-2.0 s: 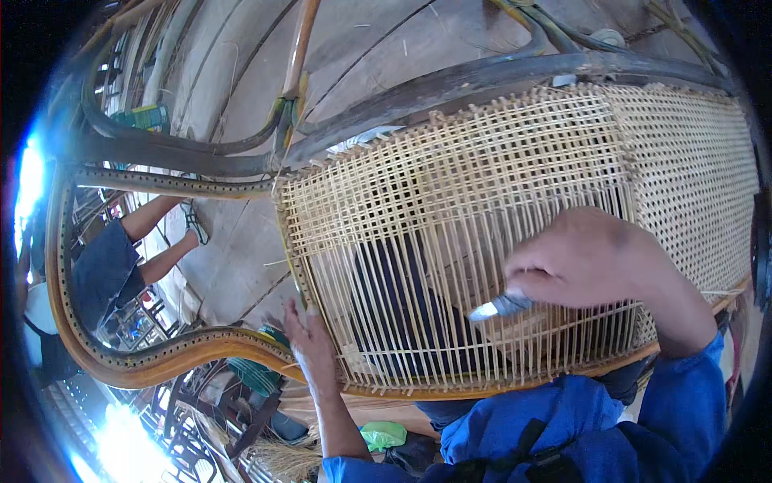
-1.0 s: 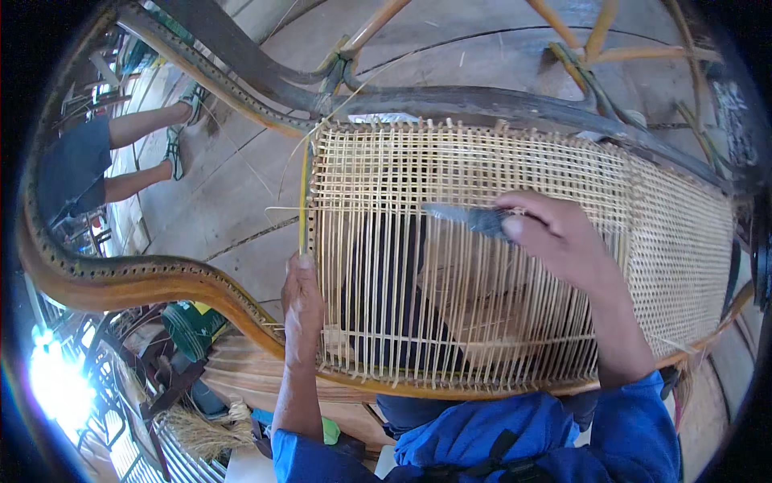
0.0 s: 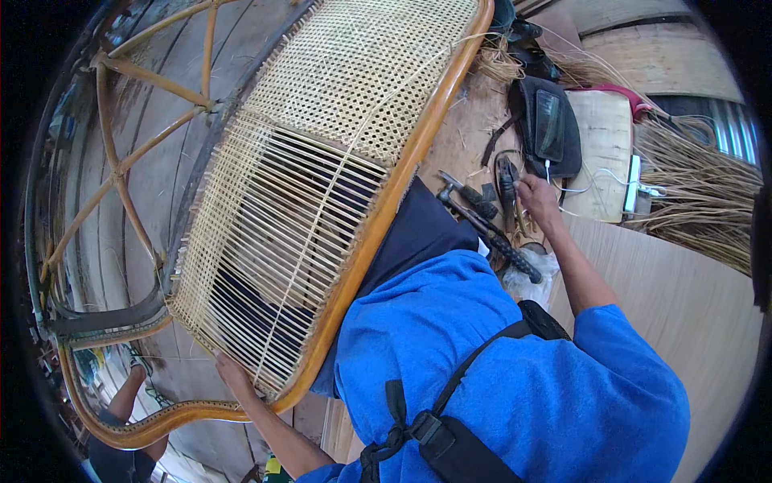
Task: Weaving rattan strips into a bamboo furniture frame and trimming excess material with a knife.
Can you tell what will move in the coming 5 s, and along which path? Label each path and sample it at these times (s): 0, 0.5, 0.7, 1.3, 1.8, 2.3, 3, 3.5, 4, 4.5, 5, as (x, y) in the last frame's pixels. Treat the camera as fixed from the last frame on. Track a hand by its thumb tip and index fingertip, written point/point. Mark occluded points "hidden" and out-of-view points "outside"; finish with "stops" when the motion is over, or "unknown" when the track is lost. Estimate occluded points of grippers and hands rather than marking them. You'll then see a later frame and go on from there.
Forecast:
black-handled shears: hidden hidden hidden hidden hidden (492, 173) (416, 194) (274, 328) (270, 326) (482, 185) hidden
thin rattan strand offcut: (187, 340) (187, 340) (187, 340) (187, 340) (187, 340) (187, 340) (200, 331) (204, 332) (202, 334) (270, 344) hidden
left hand: (215, 350)/(228, 352) (215, 346)/(228, 351) (225, 351)/(234, 353) (216, 351)/(233, 360) (216, 346)/(235, 367) (232, 333)/(248, 350) (202, 329)/(203, 335) (204, 334)/(207, 339) (205, 337)/(209, 341) (338, 275)/(333, 266) (396, 221)/(396, 214)
right hand: (513, 187)/(515, 190) (524, 193)/(532, 189) (519, 202)/(526, 189) (524, 198)/(524, 190) (486, 228)/(485, 216) (496, 196)/(498, 196) (365, 255)/(361, 239) (211, 341)/(241, 342) (207, 349)/(238, 342) (449, 212)/(455, 191) (390, 205)/(379, 205)

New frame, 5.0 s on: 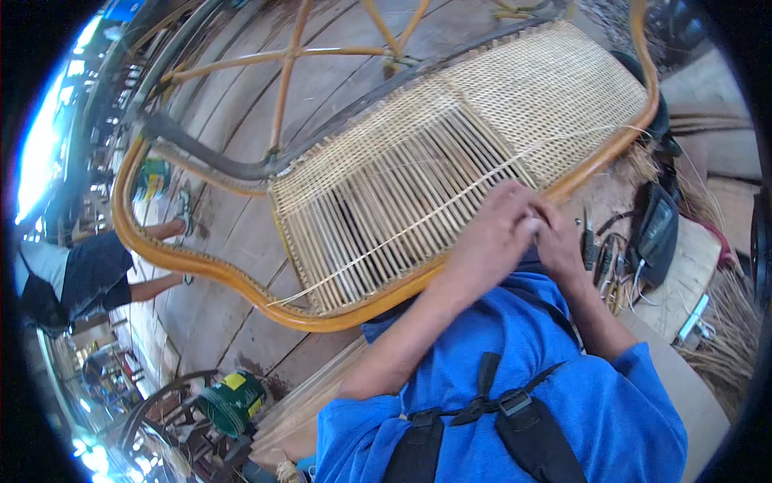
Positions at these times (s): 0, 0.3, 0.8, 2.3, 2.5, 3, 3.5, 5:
small white-tipped stick: hidden hidden hidden hidden hidden hidden (530, 185) (243, 212)
thin rattan strand offcut: hidden hidden hidden (390, 311) (388, 310) (414, 293) (370, 332) (370, 332)
left hand: (531, 225)/(531, 221) (392, 221)/(387, 226) (345, 280)/(340, 291) (373, 339)/(367, 338) (377, 339)/(371, 338) (386, 339)/(378, 339) (480, 258)/(475, 230) (253, 220)/(259, 222)
right hand: (528, 213)/(516, 209) (585, 134)/(578, 137) (602, 160)/(599, 158) (606, 123)/(605, 126) (605, 120)/(604, 123) (607, 128)/(605, 134) (552, 194)/(537, 201) (269, 209)/(268, 210)

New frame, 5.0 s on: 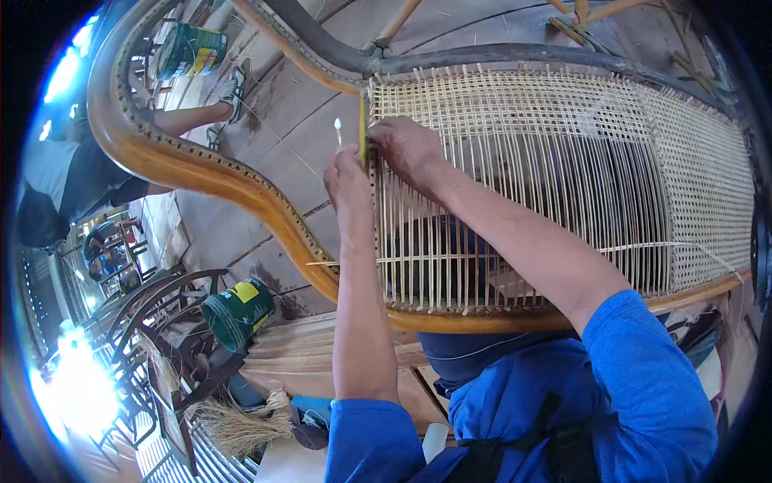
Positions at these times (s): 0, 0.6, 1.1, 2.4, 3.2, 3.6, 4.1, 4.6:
small white-tipped stick: (339, 134) (362, 152) (346, 158) (366, 150) (342, 157) (342, 155) (342, 152) (474, 141)
left hand: (353, 151)/(358, 153) (352, 167)/(355, 171) (341, 176)/(347, 178) (355, 166)/(361, 177) (339, 172)/(351, 187) (341, 172)/(353, 186) (340, 172)/(353, 184) (464, 181)/(468, 169)
right hand: (380, 141)/(377, 141) (379, 140)/(382, 119) (378, 134)/(377, 129) (382, 135)/(384, 128) (388, 140)/(381, 135) (385, 141)/(379, 137) (400, 150)/(387, 139) (494, 215)/(477, 195)

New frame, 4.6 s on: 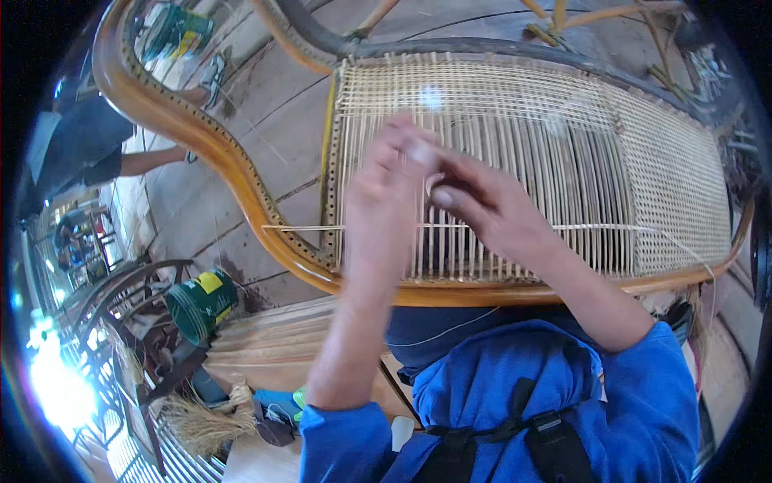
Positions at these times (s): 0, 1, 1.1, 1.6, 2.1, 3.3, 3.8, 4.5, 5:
small white-tipped stick: (425, 111) (671, 240) (673, 235) (655, 270) stops
left hand: (415, 149)/(420, 140) (516, 277)/(580, 247) (512, 277)/(577, 248) (510, 279)/(574, 256) (500, 275)/(552, 248) (493, 280)/(531, 257) (493, 279)/(532, 255) (503, 284)/(527, 255) (514, 285)/(536, 256)
right hand: (445, 183)/(428, 165) (664, 246)/(661, 245) (668, 239)/(665, 238) (662, 285)/(659, 284) (628, 305)/(630, 300) (630, 357)/(629, 354) (597, 342)/(597, 339) (662, 340)/(659, 337) (599, 378)/(596, 379)

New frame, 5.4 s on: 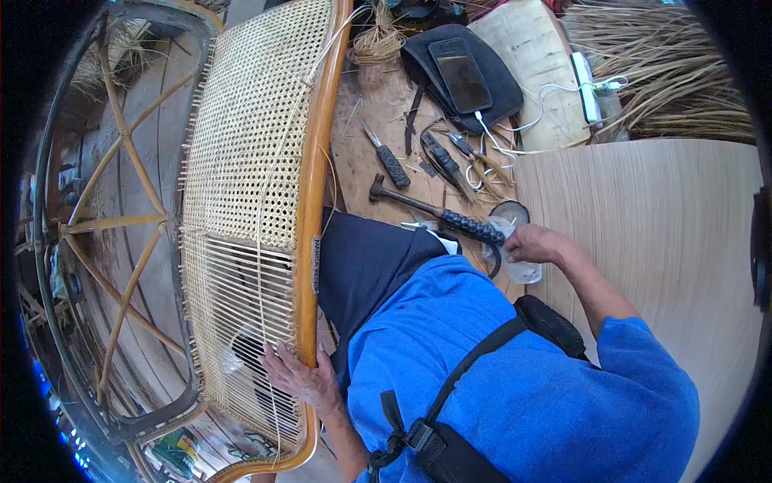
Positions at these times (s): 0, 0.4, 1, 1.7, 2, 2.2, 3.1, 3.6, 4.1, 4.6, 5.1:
small clear plastic bag: (519, 252) (506, 263) (467, 240) (425, 210) (412, 206) hidden hidden hidden hidden hidden hidden
left hand: (316, 346)/(278, 343) (317, 348)/(279, 342) (363, 304)/(329, 274) (423, 212)/(430, 207) (418, 194)/(417, 191) (401, 189)/(403, 183) (331, 277)/(327, 272) (284, 357)/(295, 356) (242, 406)/(245, 416) (236, 399)/(241, 402) (236, 400)/(245, 402)
right hand: (514, 255)/(516, 252) (492, 255)/(491, 259) (465, 173)/(458, 183) (449, 191)/(443, 176) (371, 210)/(356, 192) (399, 201)/(382, 176) (348, 231)/(342, 224) (291, 343)/(288, 339) (220, 370)/(216, 365) (219, 392)/(218, 391) (220, 397)/(221, 396)

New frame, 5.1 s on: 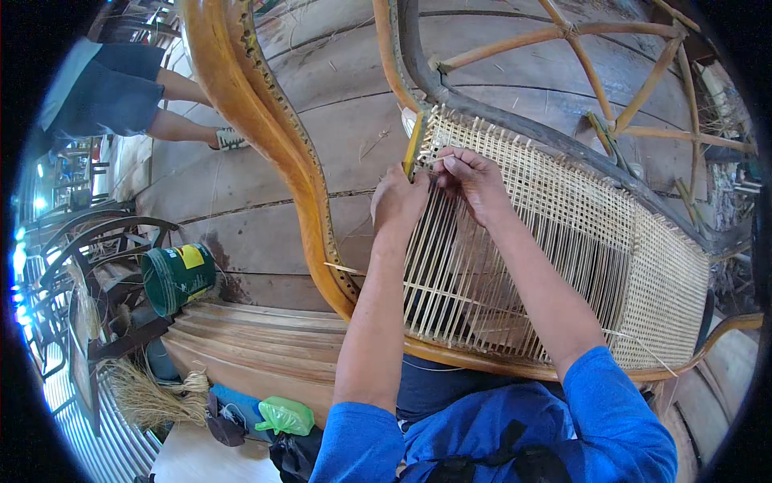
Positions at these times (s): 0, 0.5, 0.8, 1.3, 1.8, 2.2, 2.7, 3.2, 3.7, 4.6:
left hand: (421, 172)/(402, 174) (421, 173)/(402, 175) (421, 172)/(405, 177) (419, 172)/(405, 178) (420, 172)/(412, 158) (413, 162)/(405, 160) (401, 169)/(383, 159) (434, 189)/(387, 152) (442, 198)/(398, 155) (428, 190)/(399, 156)
right hand: (446, 159)/(439, 155) (435, 166)/(431, 159) (433, 169)/(431, 161) (428, 162)/(426, 166) (567, 204)/(566, 187) (633, 317)/(632, 307) (639, 323)/(638, 314) (602, 291)/(597, 273) (467, 199)/(462, 185) (456, 189)/(450, 169)

